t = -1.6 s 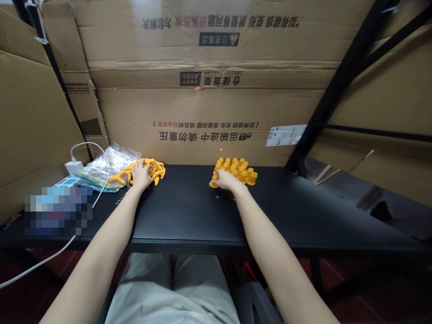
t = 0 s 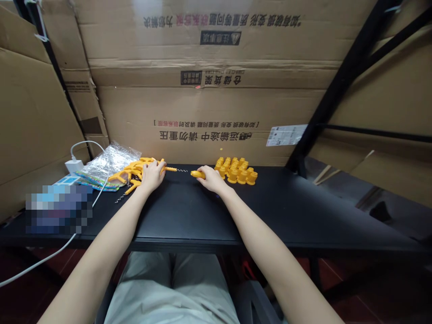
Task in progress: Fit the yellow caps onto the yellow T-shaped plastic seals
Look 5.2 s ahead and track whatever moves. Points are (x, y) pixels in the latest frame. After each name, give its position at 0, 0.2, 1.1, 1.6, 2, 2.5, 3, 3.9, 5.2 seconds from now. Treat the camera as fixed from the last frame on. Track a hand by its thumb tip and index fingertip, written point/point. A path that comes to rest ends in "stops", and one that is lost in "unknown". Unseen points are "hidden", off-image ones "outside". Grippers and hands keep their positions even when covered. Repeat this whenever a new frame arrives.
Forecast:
yellow plastic cap: (198, 174) (197, 174) (190, 173) (189, 173) (188, 176) (188, 173) stops
left hand: (164, 170)/(165, 165) (165, 171)/(167, 167) (171, 177)/(173, 173) (170, 178)/(171, 172) (167, 178)/(169, 173) (167, 177)/(169, 171) (168, 176)/(169, 170) (169, 175)/(171, 168) (173, 175)/(170, 169)
right hand: (198, 178)/(197, 174) (197, 178)/(196, 174) (191, 177)/(186, 170) (193, 178)/(190, 167) (191, 180)/(189, 172) (190, 173)/(189, 172) (190, 175)/(194, 173) (190, 170)/(193, 175) (189, 176)/(191, 168)

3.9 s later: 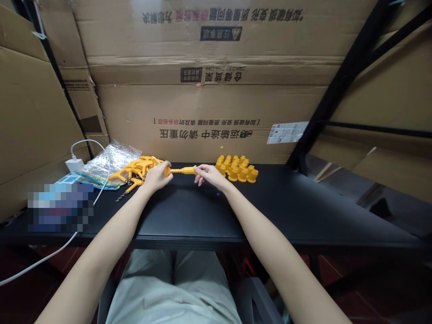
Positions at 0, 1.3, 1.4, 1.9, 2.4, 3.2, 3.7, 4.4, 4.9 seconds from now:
right hand: (191, 168)/(194, 173) (190, 174)/(191, 167) (189, 175)/(192, 167) (189, 172)/(194, 173) (191, 165)/(195, 175) (188, 177)/(186, 171) (188, 176)/(187, 171) (187, 169)/(192, 175) (186, 178)/(190, 174)

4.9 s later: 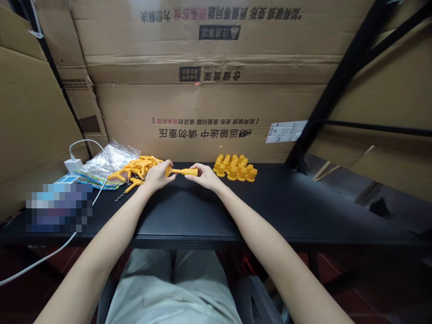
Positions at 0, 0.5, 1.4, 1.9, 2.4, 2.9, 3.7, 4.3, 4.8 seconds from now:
yellow T-shaped corkscrew: (173, 171) (173, 171) (201, 162) (209, 161) stops
yellow plastic cap: (190, 172) (190, 172) (206, 168) (213, 166) stops
yellow T-shaped corkscrew: hidden hidden hidden hidden (143, 163) (140, 165) (156, 168) (161, 167) (163, 164)
yellow plastic cap: hidden hidden hidden hidden hidden (220, 171) (191, 174) (184, 177) (190, 171)
left hand: (174, 174)/(172, 167) (174, 174)/(174, 167) (170, 173)/(171, 161) (169, 176)/(171, 174) (152, 167)/(155, 165) (146, 167)/(143, 159) (158, 164)/(155, 162) (157, 160)/(154, 162) (162, 162)/(159, 159)
right hand: (185, 177)/(189, 174) (184, 172)/(192, 177) (207, 170)/(201, 166) (212, 171)/(209, 164) (211, 170)/(210, 160) (216, 170)/(220, 161) (188, 180)/(190, 178) (186, 182)/(184, 177) (190, 176)/(188, 171)

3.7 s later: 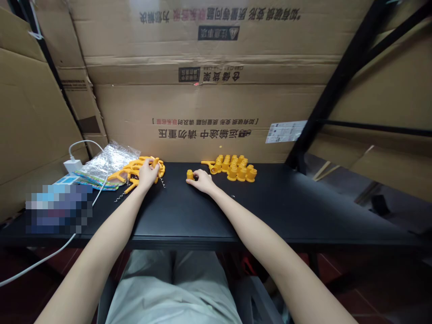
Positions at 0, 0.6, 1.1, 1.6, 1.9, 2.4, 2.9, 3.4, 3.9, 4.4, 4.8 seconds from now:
yellow T-shaped corkscrew: (156, 168) (160, 167) (163, 164) (169, 170) (168, 170) (171, 169) stops
left hand: (158, 164)/(155, 163) (157, 160)/(154, 163) (162, 163)/(158, 159) (167, 175)/(169, 170) (166, 174)/(168, 169) (169, 174)/(172, 169) stops
right hand: (188, 181)/(190, 178) (186, 182)/(183, 178) (190, 176)/(188, 171) (199, 172)/(192, 168) (197, 173)/(192, 168) (191, 174)/(190, 162) (191, 168)/(194, 174) (192, 165)/(194, 177) (194, 161)/(199, 174) (193, 168)/(195, 170) (195, 161)/(194, 177)

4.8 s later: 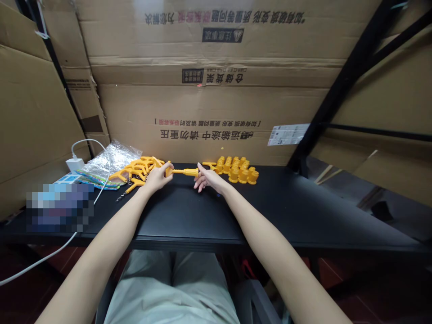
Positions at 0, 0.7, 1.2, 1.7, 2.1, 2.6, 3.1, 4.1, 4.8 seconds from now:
right hand: (197, 163)/(195, 179) (195, 163)/(195, 174) (192, 171)/(195, 168) (193, 167)/(194, 171) (193, 172)/(194, 168) (193, 168)/(195, 173) (193, 168)/(195, 176) (194, 167)/(193, 172) (193, 169)/(192, 170)

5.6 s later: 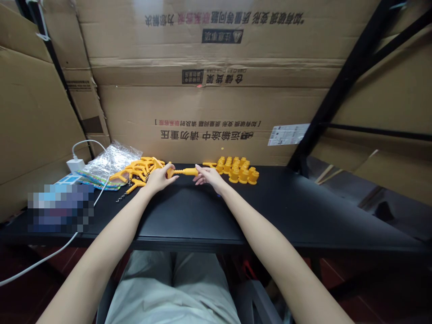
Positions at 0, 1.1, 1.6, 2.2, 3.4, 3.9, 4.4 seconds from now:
yellow T-shaped corkscrew: (174, 172) (174, 172) (204, 156) (205, 164) stops
yellow plastic cap: (190, 172) (190, 171) (218, 160) (210, 171) hidden hidden hidden
yellow T-shaped corkscrew: hidden hidden hidden hidden (145, 168) (148, 169) (153, 160)
left hand: (177, 176)/(174, 170) (177, 177)/(173, 170) (174, 174)/(174, 161) (174, 175)/(176, 166) (152, 170)/(155, 170) (154, 172)/(155, 168) (154, 162)/(148, 151)
right hand: (194, 164)/(194, 174) (194, 167)/(193, 172) (214, 157)/(219, 158) (210, 175)/(207, 170) (199, 180)/(202, 176) (195, 181)/(199, 178) (195, 181)/(196, 177)

